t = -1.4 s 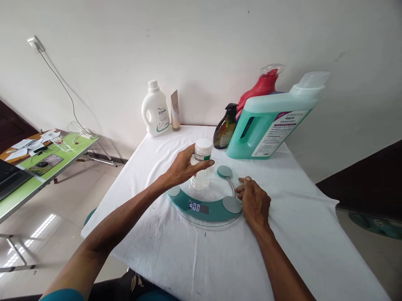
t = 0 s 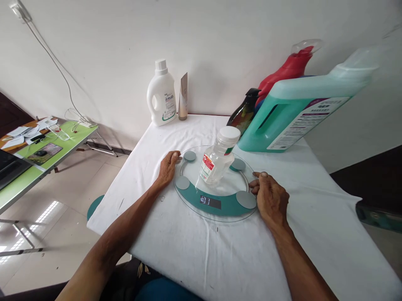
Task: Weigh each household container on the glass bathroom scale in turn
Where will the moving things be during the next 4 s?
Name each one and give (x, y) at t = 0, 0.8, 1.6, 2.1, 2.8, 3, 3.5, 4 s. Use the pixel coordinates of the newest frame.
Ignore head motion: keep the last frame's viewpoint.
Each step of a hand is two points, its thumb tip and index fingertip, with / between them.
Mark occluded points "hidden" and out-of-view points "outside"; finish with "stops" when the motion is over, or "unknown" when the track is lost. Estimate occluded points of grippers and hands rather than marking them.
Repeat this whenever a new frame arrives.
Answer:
small clear bottle with white cap: (217, 159) (217, 159) (217, 159) (217, 159) (216, 158) (206, 147) (177, 108) (174, 111)
left hand: (177, 150)/(181, 155) (177, 151)/(181, 155) (178, 152)/(181, 155) (175, 146)/(175, 141) (230, 171)/(215, 154) (222, 156)/(206, 145) (184, 113)/(175, 106) (180, 116)/(170, 106)

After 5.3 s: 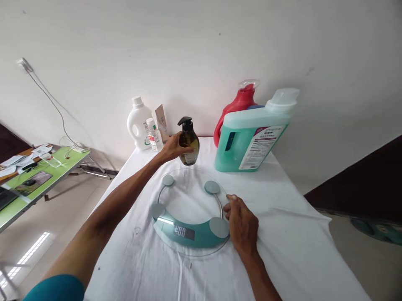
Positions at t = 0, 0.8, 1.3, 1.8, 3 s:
dark olive pump bottle: (188, 144) (181, 180) stops
left hand: (194, 150)/(189, 139) (185, 194)/(183, 176) (147, 165)/(155, 173) (155, 172)/(161, 178) (156, 174)/(161, 178)

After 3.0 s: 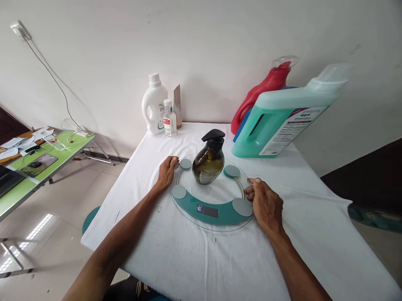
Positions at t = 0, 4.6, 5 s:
large translucent jug of green liquid: (281, 120) hidden (270, 113)
right hand: (258, 175)/(245, 182) (273, 162)/(252, 166) (271, 161)/(247, 167)

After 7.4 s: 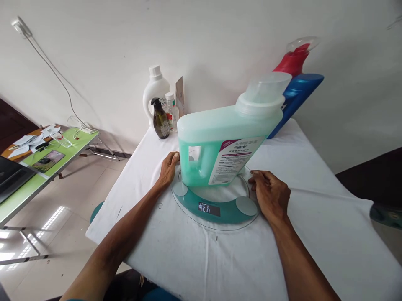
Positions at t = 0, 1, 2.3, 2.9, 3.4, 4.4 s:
left hand: (177, 153)/(181, 158) (179, 154)/(182, 158) (178, 155)/(182, 159) (179, 154)/(182, 159) (179, 155)/(181, 160) (170, 148)/(176, 154)

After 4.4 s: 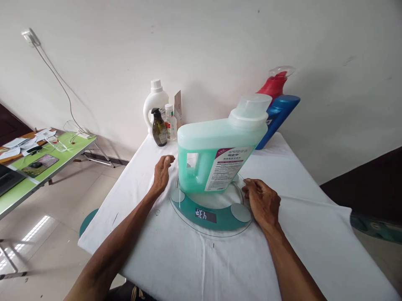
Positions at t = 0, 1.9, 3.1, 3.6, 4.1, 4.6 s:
large translucent jug of green liquid: (217, 152) (155, 133) stops
blue motor oil bottle: (278, 116) hidden (264, 124) (251, 126) (211, 151) (213, 162)
left hand: (169, 154)/(175, 160) (149, 123)/(141, 137) (273, 128)/(257, 119) (266, 125)/(249, 118) (217, 160)/(205, 145) (216, 174)/(205, 159)
right hand: (246, 179)/(243, 185) (248, 176)/(246, 188) (256, 175)/(250, 190) (257, 175)/(250, 188) (250, 177)/(246, 188) (250, 176)/(243, 186)

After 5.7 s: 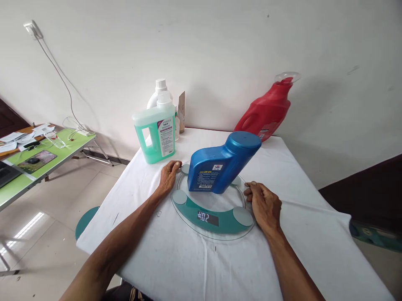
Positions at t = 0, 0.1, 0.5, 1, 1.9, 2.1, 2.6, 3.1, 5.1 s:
blue motor oil bottle: (219, 165) (219, 165) (219, 165) (219, 165) (219, 165) (219, 165) (221, 168) (210, 150) (208, 115)
left hand: (180, 161)/(183, 166) (180, 161)/(183, 166) (181, 163)/(182, 166) (183, 165)/(183, 166) (182, 165)/(182, 166) (182, 164)/(182, 166) (223, 179)/(205, 159) (218, 149)/(204, 142) unknown
right hand: (252, 179)/(243, 188) (252, 179)/(243, 187) (252, 179)/(244, 188) (251, 179)/(244, 188) (251, 181)/(244, 188) (251, 181)/(244, 188) (252, 182)/(247, 191) (254, 180)/(249, 194) (262, 178)/(253, 194)

